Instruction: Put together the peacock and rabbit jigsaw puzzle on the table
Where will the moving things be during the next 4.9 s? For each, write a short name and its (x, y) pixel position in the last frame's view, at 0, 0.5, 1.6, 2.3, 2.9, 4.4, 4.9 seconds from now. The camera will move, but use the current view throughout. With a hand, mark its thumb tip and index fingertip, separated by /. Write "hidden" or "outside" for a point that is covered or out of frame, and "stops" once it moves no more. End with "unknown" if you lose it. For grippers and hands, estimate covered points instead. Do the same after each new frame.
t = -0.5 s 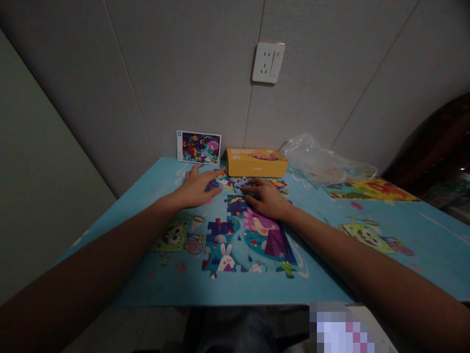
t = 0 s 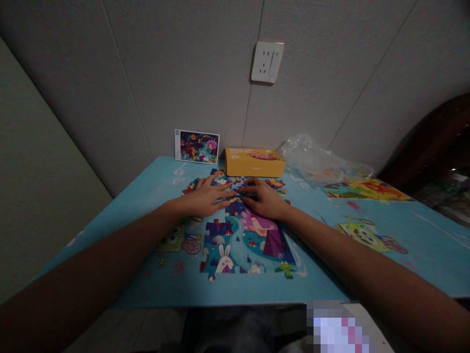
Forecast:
navy puzzle piece with yellow leaves: hidden (237, 188) (238, 189) (237, 201) stops
left hand: (228, 204)/(237, 195) (230, 202)/(238, 191) (229, 192)/(232, 177) (217, 183)/(212, 172) (225, 198)/(232, 182) (229, 202)/(234, 178) (229, 205)/(236, 183)
right hand: (243, 198)/(236, 191) (246, 193)/(233, 181) (249, 182)/(245, 180) (245, 193)/(244, 187) (245, 193)/(246, 185) (253, 179)/(253, 186) (246, 188)/(241, 186)

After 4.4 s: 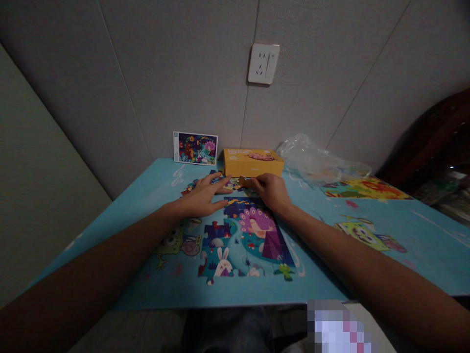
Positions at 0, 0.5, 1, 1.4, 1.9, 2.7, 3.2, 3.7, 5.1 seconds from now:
left hand: (228, 202)/(232, 178) (228, 205)/(235, 184) (225, 193)/(228, 177) (223, 190)/(227, 181) (226, 192)/(232, 187) (227, 190)/(231, 185) (221, 181)/(222, 173) (234, 204)/(234, 198) (220, 178)/(224, 175)
right hand: (251, 180)/(252, 186) (244, 189)/(239, 187) (240, 195)/(238, 186) (244, 192)/(245, 181) (243, 193)/(239, 187) (245, 194)/(237, 179) (243, 193)/(238, 181) (243, 191)/(239, 180) (247, 190)/(242, 169)

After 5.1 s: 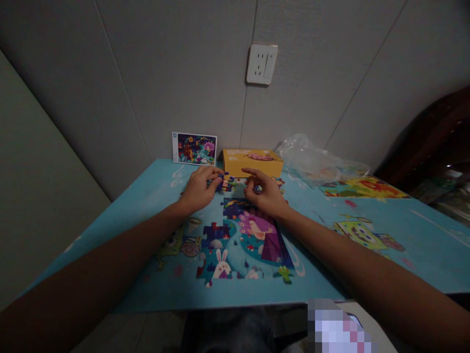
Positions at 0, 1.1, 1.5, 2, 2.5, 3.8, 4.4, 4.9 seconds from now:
puzzle piece with red and orange figure: (222, 179) (225, 192) (218, 217) (217, 218) stops
left hand: (219, 178)/(223, 176) (226, 187)/(224, 183) (221, 211)/(217, 205) (220, 215)/(216, 208) (218, 223)/(217, 212) (221, 221)/(217, 213) (224, 219)/(216, 213) (224, 219)/(214, 213)
right hand: (246, 190)/(241, 170) (241, 198)/(227, 197) (236, 218)/(222, 218) (236, 220)/(222, 219) (236, 223)/(223, 221) (235, 227)/(223, 221) (236, 222)/(229, 221) (254, 192)/(250, 185)

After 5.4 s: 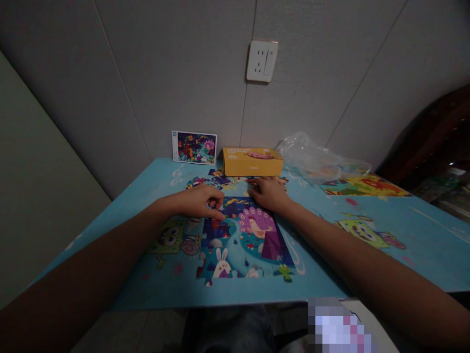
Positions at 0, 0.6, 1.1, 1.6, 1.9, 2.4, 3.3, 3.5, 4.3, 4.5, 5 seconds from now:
dark teal puzzle piece: hidden hidden hidden hidden (254, 183) (251, 184) (232, 195) (233, 195) (235, 199) stops
left hand: (224, 219)/(214, 212) (221, 205)/(215, 209) (223, 208)/(217, 209) (223, 210)/(217, 209) (224, 211)/(218, 209) (229, 205)/(229, 192) (226, 193)/(230, 196) (230, 199)/(238, 187) (230, 204)/(234, 192) (231, 204)/(234, 192) (228, 207)/(234, 192)
right hand: (251, 190)/(249, 182) (251, 186)/(252, 182) (252, 184)/(256, 176) (251, 187)/(256, 177) (251, 187)/(254, 177) (243, 186)/(242, 172) (235, 199)/(229, 195) (243, 195)/(230, 184) (246, 204)/(231, 182) stops

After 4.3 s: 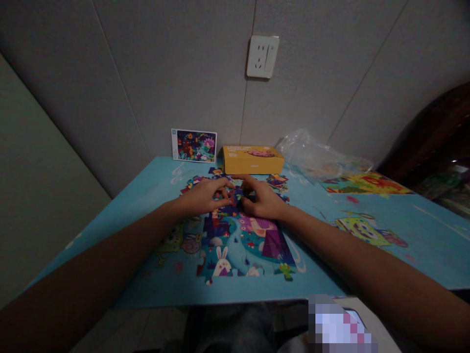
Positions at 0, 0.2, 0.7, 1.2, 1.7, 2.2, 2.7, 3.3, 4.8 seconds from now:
orange and navy puzzle piece: hidden hidden hidden hidden hidden hidden (272, 180) (262, 172) (232, 197)
left hand: (230, 202)/(234, 190) (231, 202)/(234, 190) (228, 205)/(234, 190) (228, 205)/(234, 190) (229, 205)/(234, 190) (230, 199)/(234, 187) (218, 187)/(219, 180) (226, 193)/(232, 173) (228, 190)/(231, 182)
right hand: (246, 202)/(231, 180) (246, 201)/(231, 182) (246, 201)/(231, 183) (245, 201)/(230, 183) (244, 201)/(230, 183) (244, 199)/(232, 182) (274, 181)/(275, 175) (262, 169)/(260, 167) (239, 196)/(240, 198)

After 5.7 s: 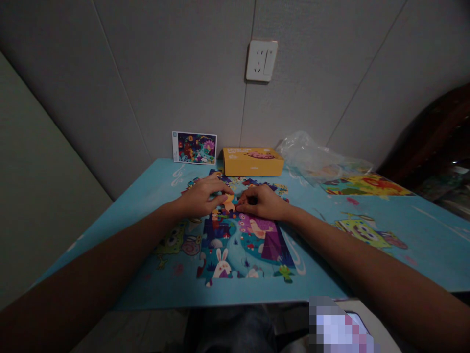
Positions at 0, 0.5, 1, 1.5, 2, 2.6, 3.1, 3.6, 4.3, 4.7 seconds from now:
orange and navy puzzle piece: (229, 204) (230, 205) (229, 206) (230, 206) (229, 206) (221, 186) hidden hidden hidden hidden
dark blue patterned puzzle piece: hidden (264, 186) (263, 188) (262, 185) (247, 192) (258, 182) hidden hidden hidden hidden
left hand: (227, 196)/(232, 197) (227, 199)/(235, 199) (227, 199)/(235, 199) (227, 199)/(235, 199) (230, 201)/(234, 198) (219, 179)/(217, 181) (204, 172)/(200, 176) (178, 167)/(180, 174) (208, 177)/(208, 180) (214, 191)/(215, 180)
right hand: (237, 209)/(241, 209) (265, 174)/(264, 180) (257, 186)/(264, 187) (259, 178)/(259, 177) (250, 184)/(243, 184) (256, 177)/(251, 175) (270, 178)/(271, 178) (288, 176)/(281, 178) (277, 177)/(271, 178) (266, 185)/(266, 182)

